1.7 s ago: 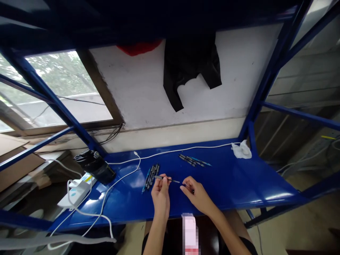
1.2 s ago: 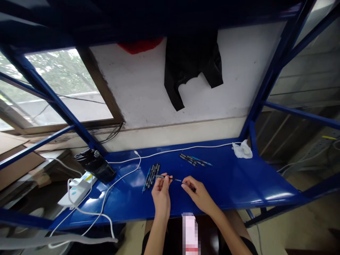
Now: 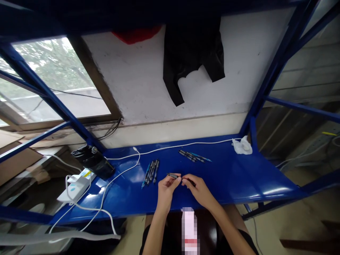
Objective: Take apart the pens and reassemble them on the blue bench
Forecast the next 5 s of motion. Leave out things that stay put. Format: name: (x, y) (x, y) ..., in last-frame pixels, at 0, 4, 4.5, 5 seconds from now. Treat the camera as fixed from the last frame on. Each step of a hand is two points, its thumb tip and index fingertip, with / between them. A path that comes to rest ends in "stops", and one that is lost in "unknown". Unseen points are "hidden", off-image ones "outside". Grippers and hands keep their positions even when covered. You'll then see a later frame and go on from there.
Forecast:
grey and black gel pen: (181, 178) (186, 205) (184, 209) (194, 162)
left hand: (181, 178)/(180, 175) (181, 200)/(194, 212) (181, 208)/(191, 206) (176, 209)/(180, 210)

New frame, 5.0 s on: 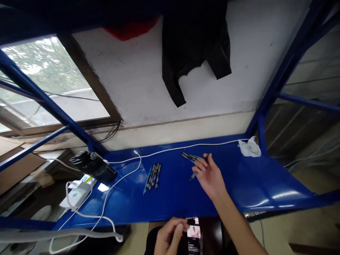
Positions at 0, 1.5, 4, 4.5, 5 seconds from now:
grey and black gel pen: (198, 169) (180, 156) (162, 167) stops
grey and black gel pen: hidden hidden (192, 150) (197, 153) (190, 170)
left hand: (179, 222)/(183, 220) (199, 251)/(191, 229) unknown
right hand: (208, 154)/(207, 159) (176, 162)/(173, 159) (196, 154)/(194, 153) (196, 154)/(194, 157) (192, 170)/(188, 177)

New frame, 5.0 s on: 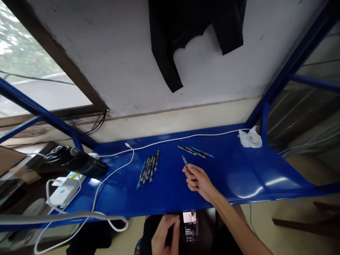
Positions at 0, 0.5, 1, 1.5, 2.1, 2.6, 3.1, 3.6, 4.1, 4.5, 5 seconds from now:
grey and black gel pen: (187, 166) (178, 178) (176, 175) (176, 175) (175, 174) (172, 175) (160, 174) (164, 174) (165, 174) (163, 174) (176, 177)
left hand: (177, 221)/(180, 218) (175, 176)/(180, 173) (176, 176)/(175, 172) (175, 176)/(173, 169) (174, 174)/(173, 172) (172, 174)/(170, 174) (151, 175)/(152, 168) (156, 174)/(156, 166) (163, 174)/(158, 168) (158, 174)/(155, 169) (175, 177)/(172, 169)
right hand: (189, 165)/(184, 172) (180, 178)/(181, 188) (179, 180)/(177, 182) (180, 178)/(181, 185) (180, 178)/(176, 182) (179, 179)/(179, 180) (180, 178)/(176, 179) (179, 178)/(175, 178) (179, 179)/(179, 172) (184, 175)/(184, 175) (181, 180)/(181, 181)

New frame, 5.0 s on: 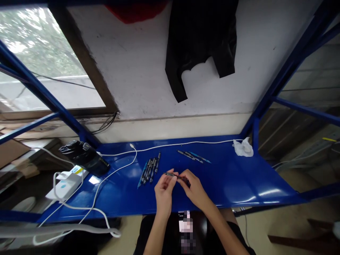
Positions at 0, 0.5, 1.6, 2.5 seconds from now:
left hand: (175, 176)/(172, 170) (172, 177)/(176, 174) (174, 176)/(176, 181) (174, 177)/(181, 183)
right hand: (180, 180)/(180, 181) (208, 222)/(206, 219) (228, 222)/(227, 216) (191, 246)/(188, 228)

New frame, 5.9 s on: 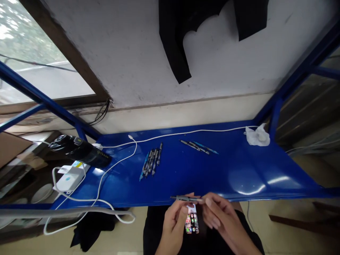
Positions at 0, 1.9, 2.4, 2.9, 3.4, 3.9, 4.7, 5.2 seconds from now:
grey and black gel pen: (187, 199) (193, 143) (188, 136) (173, 156) (168, 161) (165, 160) (163, 163) (163, 163)
white charging cable: (101, 178) (101, 178) (101, 178) (101, 178) (101, 178) (101, 178) (100, 178) (100, 210)
left hand: (186, 206)/(195, 202) (192, 211)/(189, 205) (181, 216)/(184, 214) (170, 197)/(175, 192) (164, 168)/(166, 161) (163, 182)/(166, 170) (138, 138)/(135, 138) (150, 218)/(153, 201)
right hand: (207, 197)/(204, 208) (200, 127)/(199, 139) (193, 127)/(189, 135) (165, 166)/(169, 152) (166, 167)/(163, 154) (168, 173)/(163, 168) (179, 201)/(173, 201) (188, 216)/(194, 202)

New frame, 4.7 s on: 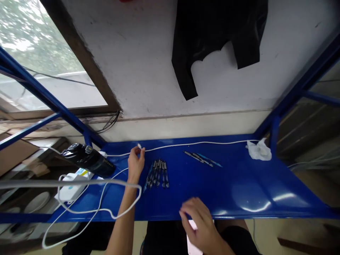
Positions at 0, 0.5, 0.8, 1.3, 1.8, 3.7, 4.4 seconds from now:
white charging cable: (104, 188) (105, 223) (112, 231) (121, 241) (121, 238) (133, 234) (133, 234)
smartphone: (192, 243) (192, 235) (191, 227) (194, 235) hidden hidden (199, 235)
left hand: (144, 149)/(141, 148) (157, 233)/(160, 214) unknown
right hand: (184, 216)/(178, 215) (191, 235)/(197, 219) (191, 235)/(195, 217) (189, 212)/(194, 208) unknown

